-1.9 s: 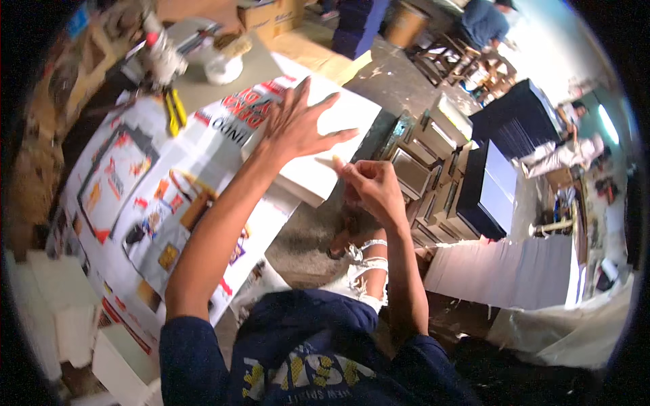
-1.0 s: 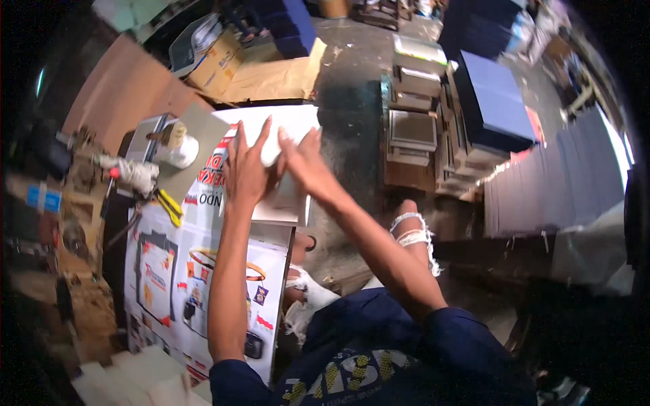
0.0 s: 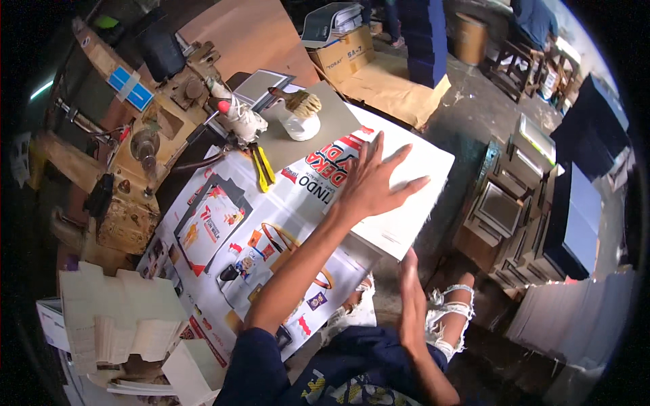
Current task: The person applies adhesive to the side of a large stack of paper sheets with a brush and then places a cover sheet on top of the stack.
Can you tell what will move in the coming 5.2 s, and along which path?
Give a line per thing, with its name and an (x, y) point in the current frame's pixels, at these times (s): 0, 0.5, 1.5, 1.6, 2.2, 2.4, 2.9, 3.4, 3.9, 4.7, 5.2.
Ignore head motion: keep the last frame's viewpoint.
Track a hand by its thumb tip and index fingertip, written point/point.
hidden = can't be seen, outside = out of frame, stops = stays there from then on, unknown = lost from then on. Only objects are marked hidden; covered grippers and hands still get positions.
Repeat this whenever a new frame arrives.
wide glue brush: (296, 99) (296, 99) (288, 93) (290, 92) (330, 85) (334, 79) (330, 91) (400, 97) (467, 254) (422, 270) (438, 259)
left hand: (418, 179)/(402, 144) (321, 134)/(276, 117) (323, 130)/(283, 112) (322, 129)/(282, 112) (324, 130)/(282, 114) (324, 131)/(282, 115) (322, 130)/(280, 116) (319, 138)/(289, 120) (418, 183)/(428, 167) (415, 183)/(425, 166) (416, 181)/(422, 163)
right hand: (425, 271)/(429, 248) (309, 85)/(313, 75) (290, 93)/(295, 78) (289, 91)/(296, 77) (331, 79)/(338, 74) (334, 70)/(342, 68) (330, 73)/(342, 79) (419, 78)/(427, 94) (484, 262)/(482, 255) (433, 274)/(436, 271) (449, 260)/(449, 257)

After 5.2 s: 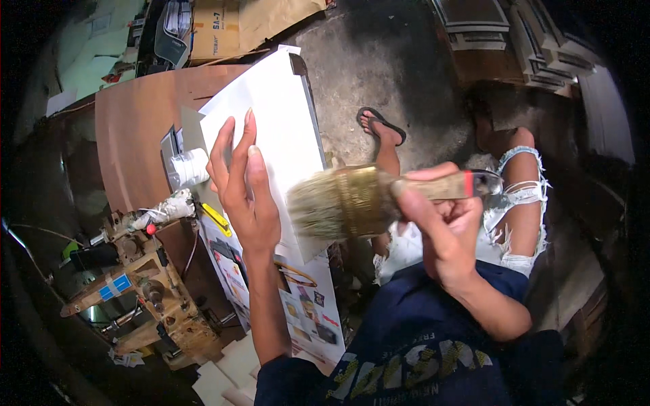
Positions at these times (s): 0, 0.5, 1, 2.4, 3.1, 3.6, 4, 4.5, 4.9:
wide glue brush: (386, 198) (387, 148) (368, 133) (367, 112) (385, 263) (383, 90) (400, 271) (384, 286) (365, 278)
right hand: (398, 195)/(403, 180) (391, 137)/(393, 132) (369, 120)/(376, 118) (353, 154)/(348, 126) (393, 257)/(376, 231) (367, 102)/(375, 96) (391, 270)/(395, 250) (390, 288)/(386, 280) (380, 292)/(359, 272)

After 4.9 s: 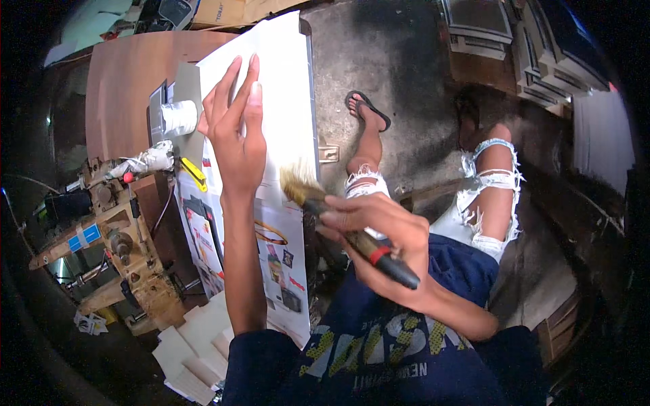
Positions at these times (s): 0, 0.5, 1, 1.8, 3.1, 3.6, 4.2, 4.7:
wide glue brush: (340, 223) (346, 242) (383, 49) outside (316, 114) (332, 168) (366, 227) (358, 192)
left hand: (253, 93)/(254, 62) (255, 98)/(258, 65) (259, 106)/(261, 71) (259, 106)/(261, 72) (273, 89)/(271, 54) (274, 84)/(273, 52) (278, 79)/(272, 49) (270, 82)/(254, 54)
right hand: (353, 241)/(335, 215) (357, 251)/(341, 231) (368, 65)/(372, 40) outside (306, 121)/(312, 105) (318, 171)/(323, 161) (351, 236)/(344, 218) (345, 224)/(357, 206)

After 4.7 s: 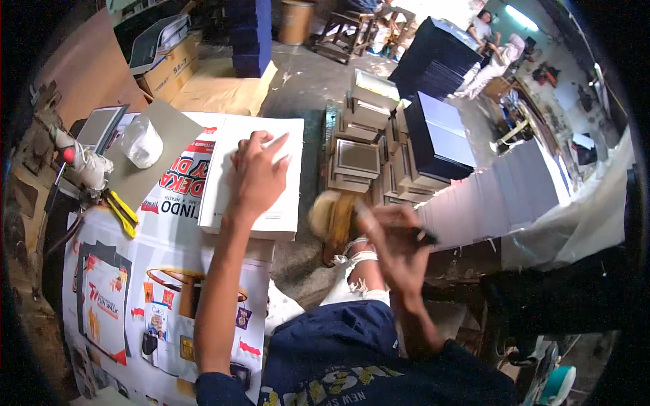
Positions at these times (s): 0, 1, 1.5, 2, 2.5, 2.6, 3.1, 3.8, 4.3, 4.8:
thick stack of white paper sheets: (254, 178) (254, 178) (254, 178) (254, 178) (254, 178) (254, 178) (254, 178) (254, 183) (270, 179) (280, 185)
wide glue brush: (361, 221) (151, 113) (139, 125) stops
grey cover board with printed face: (103, 308) (103, 308) (103, 308) (86, 313) (264, 164) (267, 165) (263, 173) (258, 172) (262, 170) (273, 170)
left hand: (288, 155)/(289, 132) (195, 152)/(193, 158) (195, 153)/(193, 161) (192, 154)/(198, 161) (208, 156)/(211, 144) (211, 157)/(213, 141) (224, 170)/(223, 147) (194, 140)/(204, 131) (220, 114)/(225, 131) (225, 138)/(222, 146)
right hand: (368, 228)/(376, 216) (133, 114)/(143, 99) (134, 285)/(101, 268) (122, 284)/(105, 268) (309, 189)/(319, 178) (311, 188)/(324, 178) (308, 193)/(324, 182) (318, 225)/(315, 226) (301, 248)/(297, 230) (274, 224)/(288, 219)

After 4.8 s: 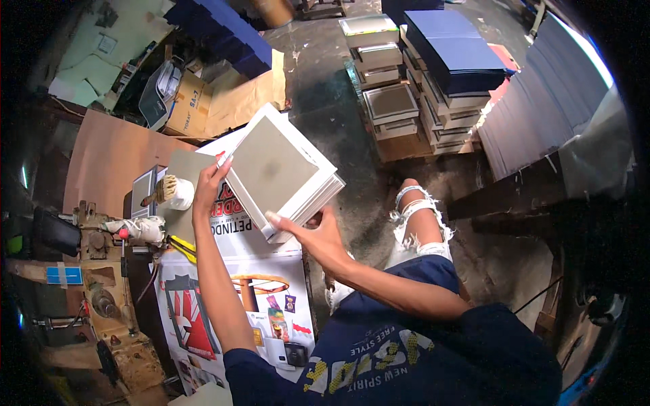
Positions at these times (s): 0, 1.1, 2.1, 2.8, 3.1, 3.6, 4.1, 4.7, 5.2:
thick stack of white paper sheets: (284, 181) (275, 251) (272, 260) (290, 265) (261, 283) (248, 316) (263, 317) (359, 249) (381, 251)
grey cover board with printed face: (274, 170) (268, 271) (264, 294) (293, 275) (282, 312) (289, 326) (295, 339) (413, 236) (432, 229)
left hand: (228, 163)/(233, 167) (230, 270)/(231, 267) (232, 287)/(222, 276) (276, 301)/(258, 277) (269, 316)/(242, 300) (267, 337)/(243, 334) (270, 341)/(247, 339) (333, 294)/(270, 281) (370, 274)/(320, 253)
right hand: (281, 222)/(305, 206) (310, 283)/(331, 240) (320, 290)/(334, 242) (344, 280)/(327, 242) (321, 282)/(288, 241) (287, 291)/(246, 268) (299, 280)/(259, 261) (409, 198)/(405, 186) (381, 218)/(371, 204)

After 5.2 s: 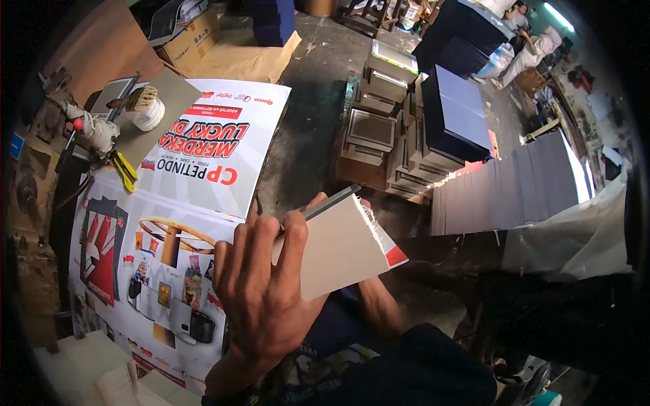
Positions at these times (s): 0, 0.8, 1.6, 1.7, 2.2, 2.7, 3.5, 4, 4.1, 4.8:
thick stack of white paper sheets: (330, 247) (215, 264) (221, 271) (209, 272) (174, 286) (176, 290) (212, 270) (348, 219) (351, 213) (368, 155)
grey cover board with printed face: (386, 244) (235, 300) (244, 306) (230, 304) (169, 337) (158, 340) (219, 282) (351, 218) (353, 212) (369, 154)
left hand: (328, 259)/(297, 217) (170, 299)/(145, 287) (175, 292)/(149, 285) (168, 292)/(142, 285) (157, 290)/(138, 284) (158, 290)/(140, 283) (184, 291)/(165, 271) (335, 206)/(315, 203) (340, 201)/(322, 199) (357, 162)/(349, 178)
right hand: (333, 219)/(326, 205) (288, 243)/(272, 182) (267, 231)/(246, 189) (254, 244)/(223, 200) (204, 340)/(175, 261) (210, 349)/(175, 267) (281, 292)/(271, 226) (384, 226)/(380, 218) (381, 213)/(379, 213) (372, 141)/(372, 138)

